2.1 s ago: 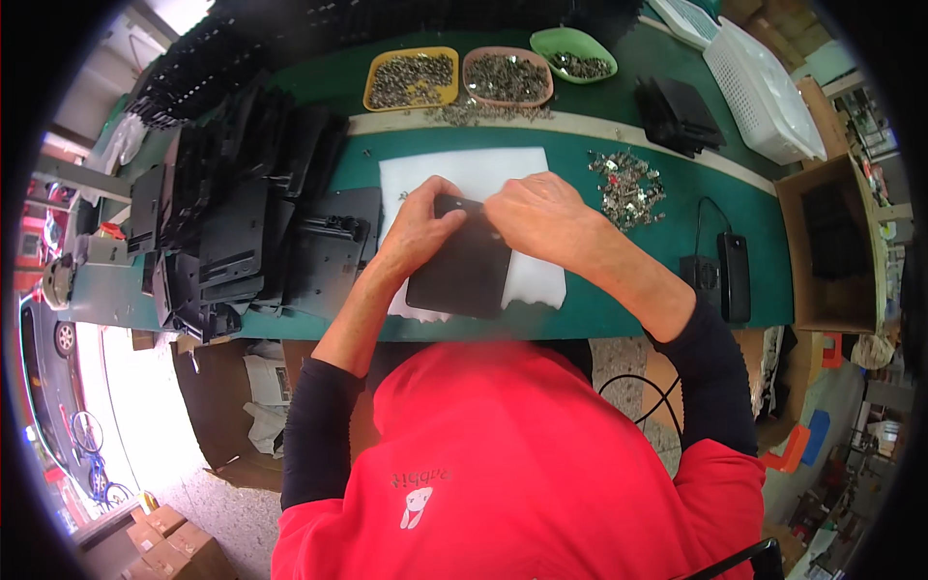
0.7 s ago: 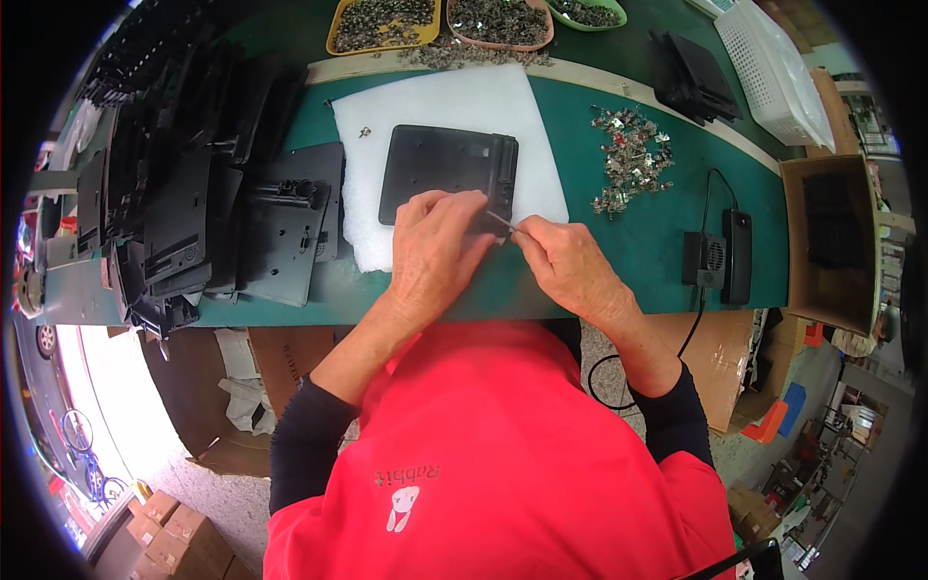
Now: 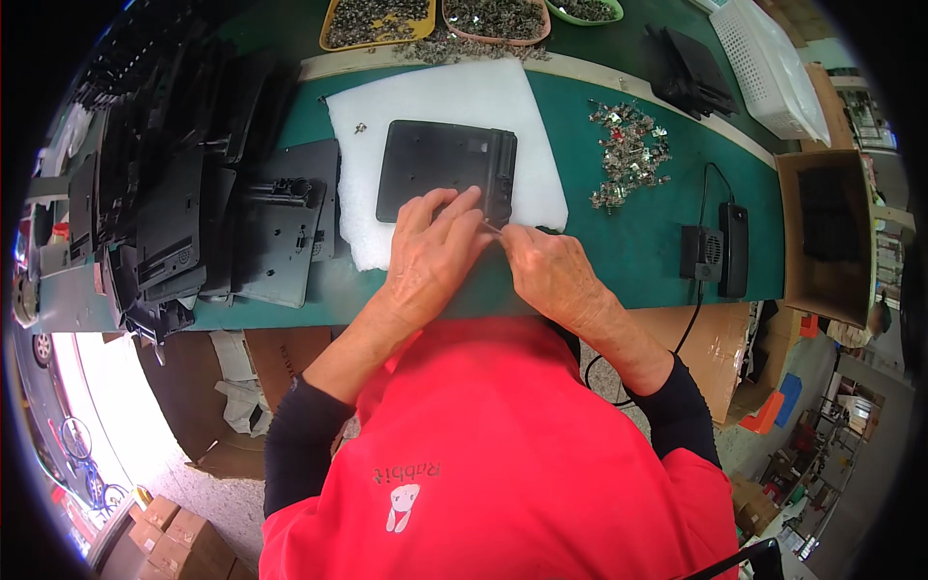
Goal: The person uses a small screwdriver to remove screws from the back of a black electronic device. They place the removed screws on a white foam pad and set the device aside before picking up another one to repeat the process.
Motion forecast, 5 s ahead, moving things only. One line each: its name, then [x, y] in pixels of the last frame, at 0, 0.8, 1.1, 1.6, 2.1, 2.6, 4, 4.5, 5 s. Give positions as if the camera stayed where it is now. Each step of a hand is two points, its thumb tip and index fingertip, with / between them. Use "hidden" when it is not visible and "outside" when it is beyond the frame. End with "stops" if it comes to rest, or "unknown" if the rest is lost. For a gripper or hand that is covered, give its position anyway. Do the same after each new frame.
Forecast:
black plastic panel: [447, 174] [442, 170] [438, 170] [439, 166] [431, 171] [441, 169] [688, 72] [686, 73] [674, 61]
black plastic panel: [168, 215] [168, 215] [168, 215] [168, 215] [168, 215] [168, 215] [168, 215] [162, 221] [278, 119]
small screwdriver: [497, 231] [558, 156] [567, 122] [593, 77] [568, 72] [543, 68] hidden hidden hidden
left hand: [476, 236]/[477, 211] [485, 228]/[476, 211] [486, 231]/[475, 217] [495, 226]/[500, 176] [498, 225]/[499, 183] [497, 226]/[505, 180] [367, 140]/[347, 111] [211, 219]/[191, 206] [350, 151]/[325, 124]
right hand: [513, 250]/[516, 249] [525, 135]/[525, 187] [530, 113]/[524, 171] [580, 57]/[564, 110] [460, 110]/[483, 148] [507, 53]/[523, 109] [726, 89]/[729, 86] [742, 96]/[746, 90] [714, 84]/[720, 76]

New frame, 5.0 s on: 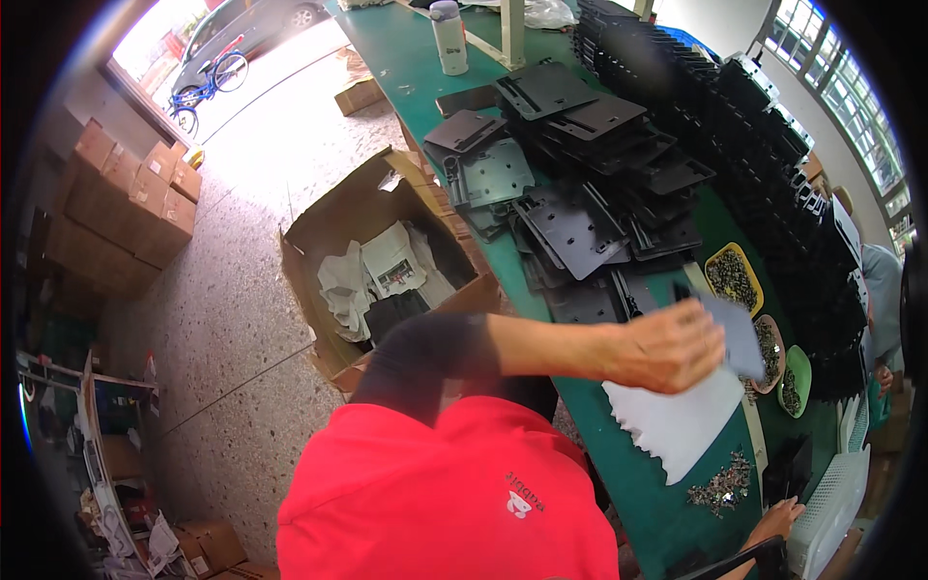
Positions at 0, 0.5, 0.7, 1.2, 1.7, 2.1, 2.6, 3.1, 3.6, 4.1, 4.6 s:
black plastic panel: [724, 333] [688, 399] [687, 398] [684, 402] [694, 413] [673, 422] [692, 423] [693, 413] [693, 413] [677, 414] [679, 414]
small screwdriver: hidden hidden hidden hidden [745, 492] [740, 488] [720, 441] [718, 437] [716, 448] [727, 426] [721, 420]
small metal clip: hidden hidden hidden hidden [733, 487] [731, 471] [705, 419] [699, 417] [694, 441] [704, 415] hidden
left hand: [702, 365]/[713, 347] [655, 422]/[664, 414] [659, 418]/[667, 411] [656, 425]/[673, 404] [675, 382]/[700, 369] [675, 374]/[698, 379] [699, 418]/[698, 415] [695, 415]/[692, 411] [676, 443]/[698, 438] [675, 424]/[703, 390] [675, 427]/[701, 393]
right hand: [789, 501]/[796, 500] [789, 492]/[793, 493] [790, 485]/[798, 482] [728, 494]/[731, 493] [733, 492]/[732, 490] [730, 472]/[729, 470] [707, 424]/[706, 422] [699, 423]/[697, 423] [698, 436]/[694, 436] [711, 410]/[710, 414] [708, 410]/[710, 416]

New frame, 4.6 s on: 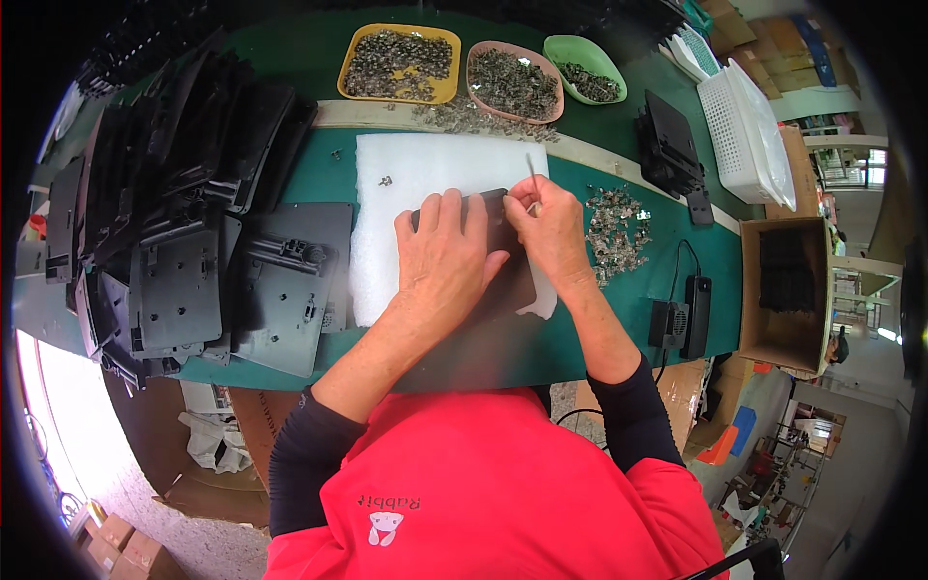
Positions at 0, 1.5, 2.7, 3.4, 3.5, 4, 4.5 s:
black plastic panel: [476, 257] hidden [476, 276] [476, 272] [476, 272] [474, 277] [474, 282]
small screwdriver: [535, 188] [484, 226] [486, 225] [486, 225] [485, 224] stops
right hand: [510, 197]/[519, 197] [514, 261]/[492, 221] [511, 245]/[497, 216] [515, 258]/[505, 245] [513, 256]/[504, 238] [509, 250]/[494, 208] [502, 261]/[506, 242]

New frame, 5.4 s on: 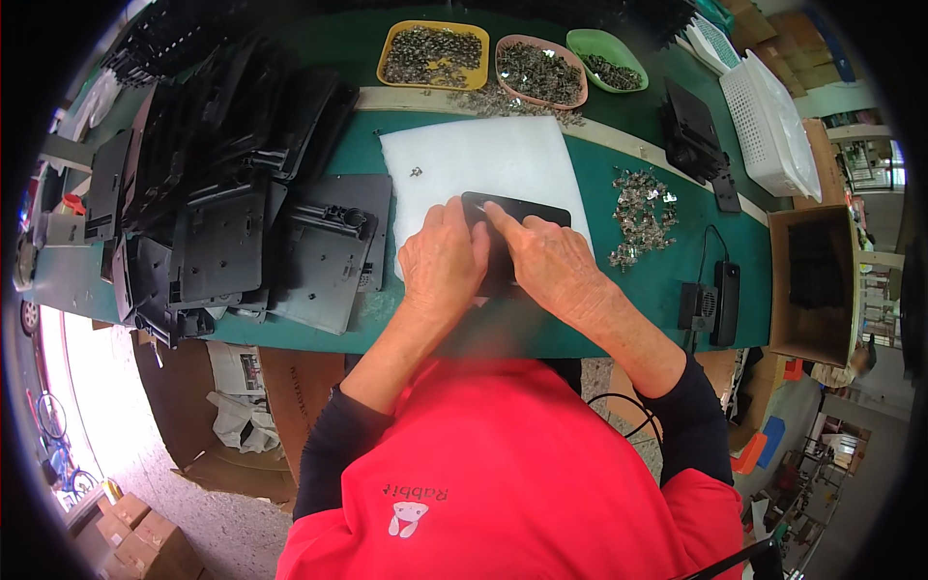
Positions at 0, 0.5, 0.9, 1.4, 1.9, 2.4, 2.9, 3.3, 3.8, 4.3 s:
black plastic panel: [508, 246] [508, 245] [507, 247] [504, 245] [508, 246] [507, 246] [510, 249] [516, 244] [494, 262] [503, 244]
small screwdriver: [486, 212] [488, 208] [486, 208] [492, 209] [499, 210] [497, 208] hidden hidden hidden [574, 117]
left hand: [479, 228]/[455, 203] [482, 229]/[458, 201] [484, 234]/[461, 206] [481, 226]/[460, 202] [480, 228]/[458, 201] [483, 230]/[460, 199] [487, 232]/[465, 207] [482, 222]/[464, 196] [492, 212]/[505, 186] [518, 208]/[528, 186]
right hand: [518, 247]/[497, 208] [515, 240]/[501, 200] [503, 241]/[498, 204] [520, 230]/[504, 196] [518, 240]/[511, 199] [521, 244]/[511, 200] [505, 226]/[516, 224] [512, 205]/[516, 204] [576, 168]/[570, 173] [572, 117]/[571, 118]

